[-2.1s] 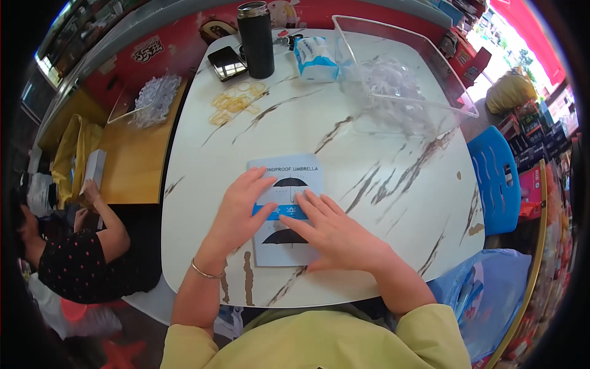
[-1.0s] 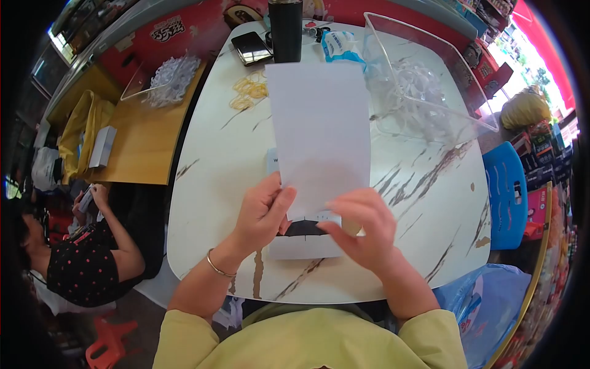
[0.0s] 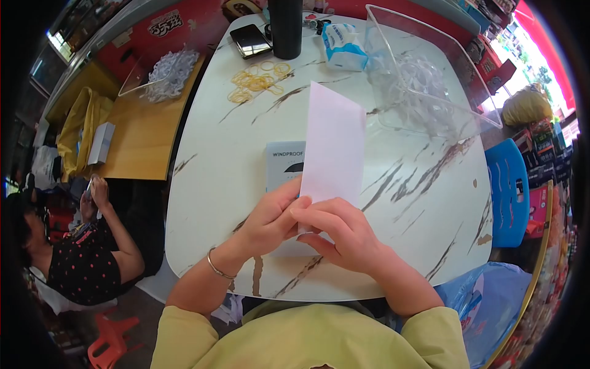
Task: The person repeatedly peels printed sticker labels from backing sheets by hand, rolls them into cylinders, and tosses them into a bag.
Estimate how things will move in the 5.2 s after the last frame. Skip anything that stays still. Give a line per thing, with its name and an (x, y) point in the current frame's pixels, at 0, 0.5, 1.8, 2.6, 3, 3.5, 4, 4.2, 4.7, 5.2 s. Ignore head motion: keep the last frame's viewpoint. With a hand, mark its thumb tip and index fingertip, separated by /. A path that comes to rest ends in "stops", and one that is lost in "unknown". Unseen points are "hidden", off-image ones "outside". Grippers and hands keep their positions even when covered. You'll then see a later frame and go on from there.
printed umbrella label sheet: (332, 155) (329, 156) (337, 163) (336, 164) (337, 163) (331, 163) (339, 166) (340, 166) (337, 163) (336, 162)
left hand: (306, 198)/(325, 179) (304, 198)/(321, 175) (303, 199)/(319, 178) (302, 198)/(316, 170) (303, 200)/(317, 172) (299, 197)/(310, 166) stops
right hand: (305, 232)/(296, 214) (306, 233)/(301, 213) (308, 227)/(298, 211) (306, 226)/(299, 212) (310, 223)/(298, 208) (302, 234)/(301, 220) (297, 239)/(291, 225) (300, 238)/(294, 224) (305, 230)/(302, 217) (313, 227)/(309, 211)

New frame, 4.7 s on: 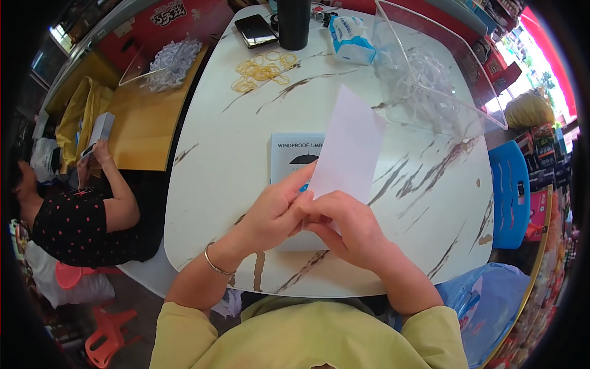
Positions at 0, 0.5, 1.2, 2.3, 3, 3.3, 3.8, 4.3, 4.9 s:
printed umbrella label sheet: (347, 155) (346, 153) (325, 136) (326, 186) (324, 189) (326, 183) (337, 175) (341, 172) (343, 171)
thin white backing strip: hidden (313, 213) (385, 181) hidden hidden hidden hidden hidden hidden
left hand: (310, 193)/(322, 162) (308, 191)/(320, 162) (285, 167)/(297, 143) (231, 143)/(305, 140) (308, 201)/(307, 151) (306, 196)/(316, 165) (279, 162)/(283, 144) (284, 169)/(292, 162) (290, 181)/(295, 171)
right hand: (312, 224)/(310, 209) (321, 221)/(318, 204) (416, 165)/(412, 147) (359, 219)/(355, 213) (351, 207)/(353, 186) (354, 187)/(364, 164) (365, 180)/(365, 170) (367, 176)/(368, 165) (364, 178)/(370, 164)

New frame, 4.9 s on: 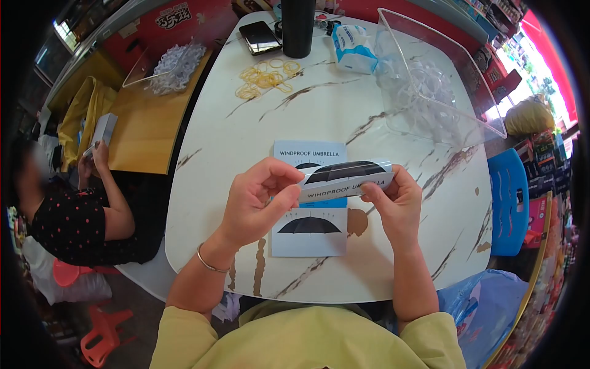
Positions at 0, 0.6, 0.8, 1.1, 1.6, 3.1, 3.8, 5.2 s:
printed umbrella label sheet: (310, 205) (310, 205) (310, 205) (310, 205) (310, 205) (310, 205) (310, 205) (324, 192)
left hand: (292, 189)/(298, 179) (292, 185)/(297, 178) (293, 184)/(296, 177) (289, 182)/(291, 174) (288, 181)/(289, 174) (316, 198)/(311, 177) (308, 186)/(295, 161) (301, 196)/(305, 172)
right hand: (364, 186)/(370, 172) (365, 186)/(369, 173) (369, 182)/(369, 174) (372, 181)/(368, 173) (370, 183)/(368, 176) (375, 175)/(402, 146) (357, 192)/(393, 150) (365, 219)/(358, 206)

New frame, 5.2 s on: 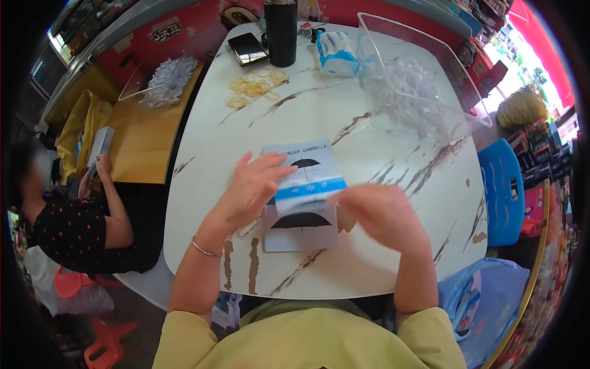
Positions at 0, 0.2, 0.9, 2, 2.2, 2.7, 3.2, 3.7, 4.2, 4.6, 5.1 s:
printed umbrella label sheet: (307, 187) (343, 163) (311, 137) (314, 150) (307, 147) (307, 146) (294, 133) (285, 192) (306, 199) (305, 185) (322, 174)
left hand: (287, 193)/(291, 171) (299, 197)/(302, 190) (280, 179)/(297, 169) (287, 184)/(297, 193) (279, 177)/(296, 174) (276, 175)/(292, 175) (265, 166)/(283, 162) (211, 147)/(282, 147) (295, 206)/(299, 165) (293, 199)/(302, 168) (271, 168)/(278, 159)
right hand: (347, 210)/(339, 198) (395, 144)/(393, 136) (291, 217)/(277, 200) (292, 213)/(278, 199) (312, 205)/(296, 185) (311, 199)/(308, 192) (428, 100)/(429, 65) (332, 225)/(330, 215) (333, 215)/(332, 203) (331, 191)/(342, 172) (349, 179)/(350, 167)

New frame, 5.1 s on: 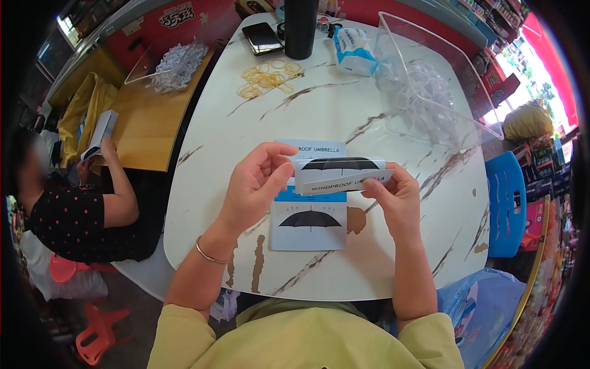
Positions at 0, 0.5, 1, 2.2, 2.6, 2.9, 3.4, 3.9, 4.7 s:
printed umbrella label sheet: (341, 175) (343, 176) (344, 176) (343, 176) (342, 176) (341, 177) (341, 178) (340, 177) (355, 184)
left hand: (288, 166)/(295, 156) (293, 177)/(299, 170) (296, 183)/(300, 173) (293, 176)/(293, 173) (294, 176)/(292, 173) (293, 177)/(293, 172) (293, 179)/(293, 174) (289, 180)/(287, 176) (317, 201)/(315, 191)
right hand: (366, 182)/(367, 170) (365, 182)/(369, 168) (363, 183)/(368, 168) (372, 176)/(367, 170) (371, 176)/(366, 171) (369, 178)/(366, 171) (368, 179)/(367, 174) (374, 178)/(368, 178) (350, 191)/(395, 150)

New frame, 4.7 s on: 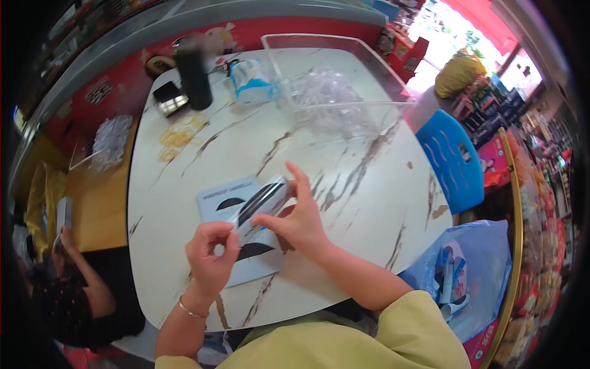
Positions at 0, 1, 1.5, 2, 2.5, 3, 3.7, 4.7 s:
printed umbrella label sheet: (260, 210) (243, 207) (243, 208) (269, 202) hidden hidden hidden hidden
printed umbrella label sheet: (243, 238) (243, 238) (243, 238) (243, 238) (243, 238) (236, 230) (251, 170) (236, 181)
left hand: (233, 235)/(226, 228) (219, 223)/(206, 203) (219, 224)/(210, 205) (198, 217)/(186, 193) (220, 224)/(219, 205) (220, 224)/(218, 208) (219, 227)/(223, 227) (214, 223)/(218, 246)
right hand: (257, 218)/(289, 166) (274, 198)/(283, 172) (266, 209)/(283, 169) (310, 183)/(308, 161) (324, 213)/(310, 165) (269, 270)/(242, 243) (273, 175)/(285, 149) (231, 249)/(211, 239)

